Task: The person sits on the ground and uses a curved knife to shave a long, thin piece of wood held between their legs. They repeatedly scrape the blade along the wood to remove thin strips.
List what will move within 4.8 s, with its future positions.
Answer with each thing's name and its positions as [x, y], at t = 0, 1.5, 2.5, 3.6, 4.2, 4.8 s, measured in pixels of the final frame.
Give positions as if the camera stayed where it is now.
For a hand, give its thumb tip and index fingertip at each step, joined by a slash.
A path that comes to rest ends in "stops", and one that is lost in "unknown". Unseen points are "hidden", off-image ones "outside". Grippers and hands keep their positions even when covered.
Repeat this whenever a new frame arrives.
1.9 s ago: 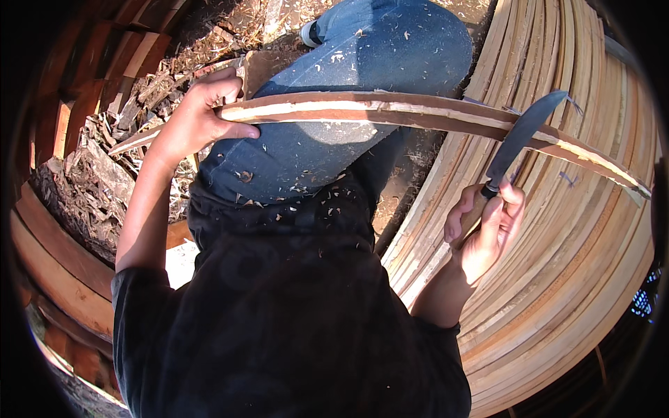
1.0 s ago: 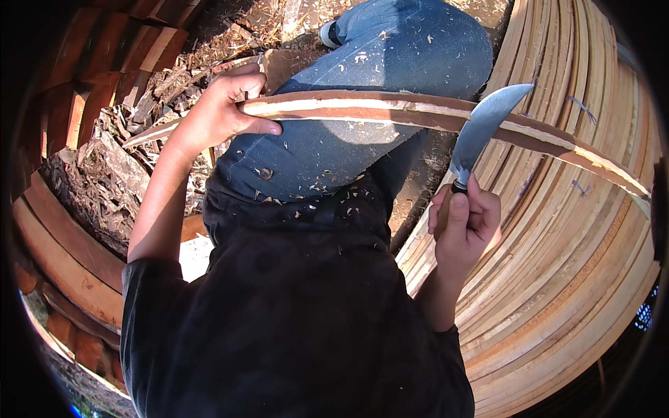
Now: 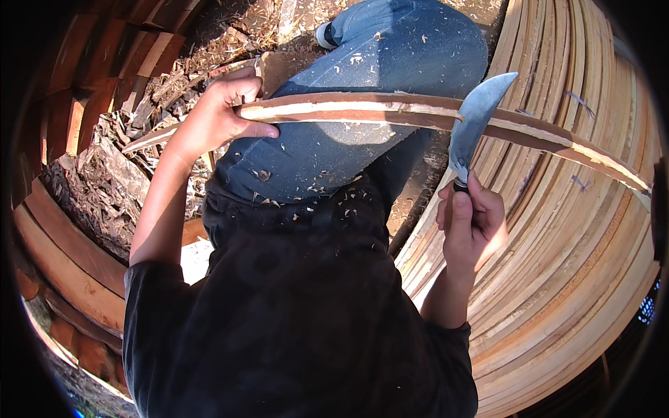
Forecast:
long thin wooden slat with bark: [378, 108] [368, 104] [365, 111] [368, 112] [374, 113] [388, 110]
curved knife with wooden handle: [464, 146] [477, 144] [510, 153] [516, 154] [508, 161] [479, 150]
left hand: [271, 135]/[239, 105] [277, 129]/[239, 104] [276, 138]/[244, 108] [279, 136]/[245, 108] [283, 133]/[257, 108] [286, 116]/[273, 121]
right hand: [466, 197]/[476, 177] [473, 196]/[489, 174] [467, 190]/[475, 165] [483, 204]/[496, 180] [487, 206]/[502, 184] [454, 204]/[472, 182]

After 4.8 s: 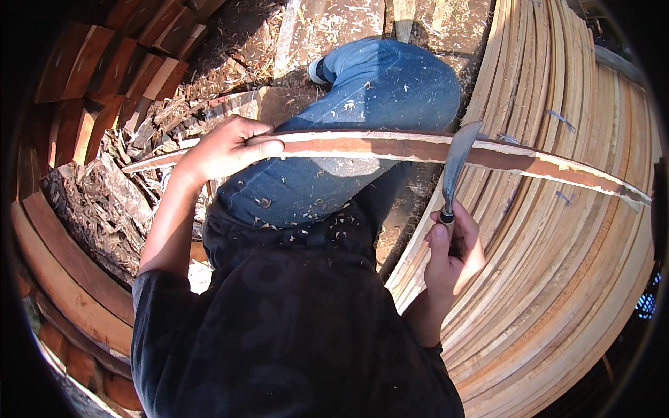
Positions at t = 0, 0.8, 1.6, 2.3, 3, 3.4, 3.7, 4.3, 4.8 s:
long thin wooden slat with bark: [371, 144] [399, 138] [390, 137] [389, 136] [388, 135] [390, 135] [390, 133] [388, 141] [381, 127]
curved knife with wooden handle: [453, 176] [453, 154] [464, 145] [532, 138] [472, 120] [527, 158] [467, 117] [554, 129] [476, 109]
left hand: [282, 150]/[270, 154] [342, 173]/[316, 165] [328, 180]/[309, 174] unknown
right hand: [432, 225]/[447, 204] [455, 190]/[464, 183] [473, 173]/[483, 171] [519, 161]/[512, 170] [486, 138]/[492, 158] [522, 177]/[511, 194] [472, 137]/[483, 150] [543, 141]/[531, 161] [480, 136]/[491, 153]

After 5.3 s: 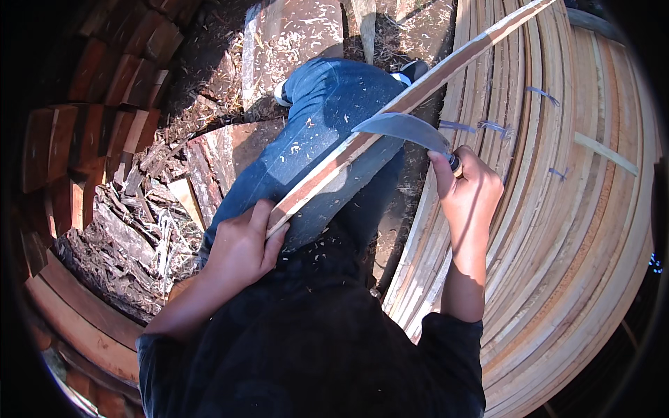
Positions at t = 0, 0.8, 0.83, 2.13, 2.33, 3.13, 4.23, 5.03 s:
long thin wooden slat with bark: [337, 161] [347, 162] [347, 162] [350, 150] [353, 150] [358, 156] [344, 150] [348, 163]
curved knife with wooden handle: [418, 132] [478, 141] [446, 143] [479, 77] [480, 79] [510, 93] [394, 156] [416, 145]
left hand: [282, 229]/[270, 213] [287, 228]/[275, 209] [287, 229]/[275, 210] [284, 226]/[272, 211] [286, 225]/[274, 210] [290, 223]/[277, 207] [286, 222]/[272, 198] [293, 223]/[280, 202]
right hand: [427, 152]/[457, 162] [488, 162]/[494, 183] [462, 162]/[475, 181] [475, 97]/[491, 119] [481, 96]/[496, 116] [510, 109]/[517, 133] [398, 162]/[379, 185] [421, 168]/[438, 180]

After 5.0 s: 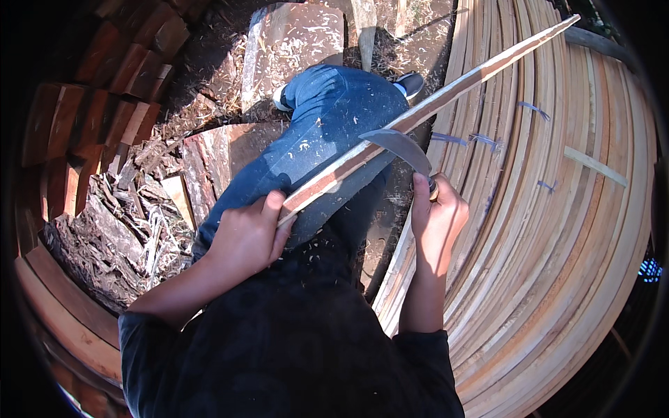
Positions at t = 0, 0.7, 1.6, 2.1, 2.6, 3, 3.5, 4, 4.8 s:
long thin wooden slat with bark: [345, 165] [345, 165] [349, 155] [340, 152] [353, 183] [344, 182] [340, 178] [338, 179] [341, 152]
curved knife with wooden handle: [410, 152] [445, 169] [558, 166] [427, 159] [478, 148] [473, 143] [387, 178] [449, 148] [425, 144]
left hand: [288, 221]/[277, 200] [285, 222]/[275, 202] [278, 221]/[269, 201] [293, 211]/[285, 181] [302, 204]/[278, 159] [230, 257]/[206, 238] [243, 250]/[218, 240] [252, 245]/[229, 237] [247, 240]/[228, 233]
right hand: [414, 174]/[430, 186] [436, 184]/[420, 205] [550, 171]/[534, 192] [417, 178]/[394, 190] [420, 149]/[423, 141] [430, 153]/[417, 155] [389, 209]/[389, 211] [454, 172]/[450, 187] [427, 162]/[443, 176]

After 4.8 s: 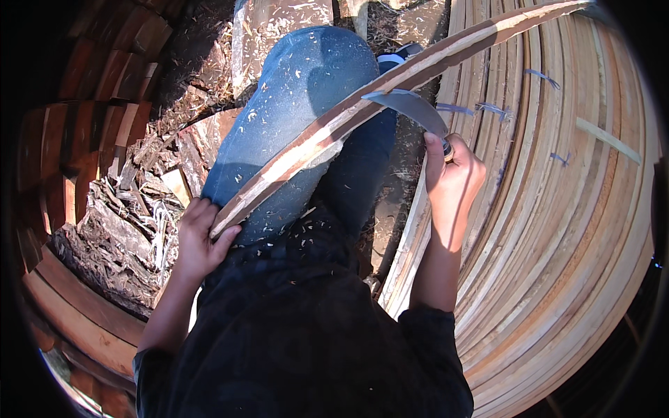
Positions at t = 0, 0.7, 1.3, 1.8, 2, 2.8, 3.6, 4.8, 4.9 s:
long thin wooden slat with bark: [329, 127] [326, 125] [329, 120] [324, 121] [325, 125] [320, 119] [325, 115] [336, 132] [321, 115]
curved knife with wooden handle: [420, 111] [401, 101] [543, 124] [415, 70] [543, 79] [544, 83] [537, 49] [436, 117] [413, 110]
left hand: [238, 228]/[219, 223] [236, 228]/[217, 223] [237, 227]/[218, 221] [237, 226]/[216, 222] [235, 229]/[216, 223] [234, 228]/[216, 222] [235, 224]/[215, 220] [232, 225]/[207, 233] [232, 217]/[208, 225]
right hand: [423, 131]/[444, 146] [406, 126]/[424, 140] [531, 139]/[515, 164] [424, 93]/[440, 109] [529, 96]/[514, 128] [533, 100]/[518, 125] [530, 70]/[519, 102] [424, 139]/[421, 155] [412, 136]/[421, 149]

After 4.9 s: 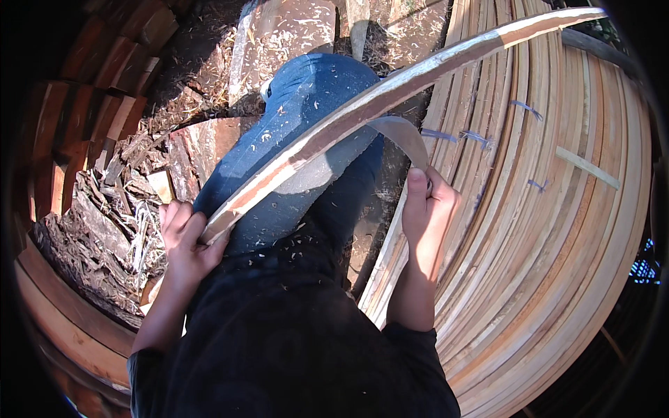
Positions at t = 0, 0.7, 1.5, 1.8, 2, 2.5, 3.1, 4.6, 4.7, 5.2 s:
long thin wooden slat with bark: [322, 136] [335, 153] [333, 139] [334, 140] [329, 137] [334, 130] [335, 119] [347, 132] [348, 126] [341, 125]
curved knife with wooden handle: [410, 141] [411, 141] [540, 183] [420, 117] [425, 109] [532, 158] [466, 72] [554, 129] [543, 136] [442, 93]
left hand: [226, 227]/[203, 233] [234, 230]/[216, 224] [232, 224]/[222, 211] [232, 228]/[221, 217] [232, 226]/[221, 215] [232, 227]/[220, 216] [232, 226]/[219, 217] [236, 226]/[224, 214] stops
right hand: [407, 166]/[412, 177] [414, 162]/[433, 171] [528, 194]/[509, 213] [421, 144]/[435, 161] [436, 129]/[453, 146] [525, 169]/[508, 193] [473, 96]/[487, 121] [545, 137]/[526, 162] [531, 146]/[514, 170] [446, 110]/[471, 129]

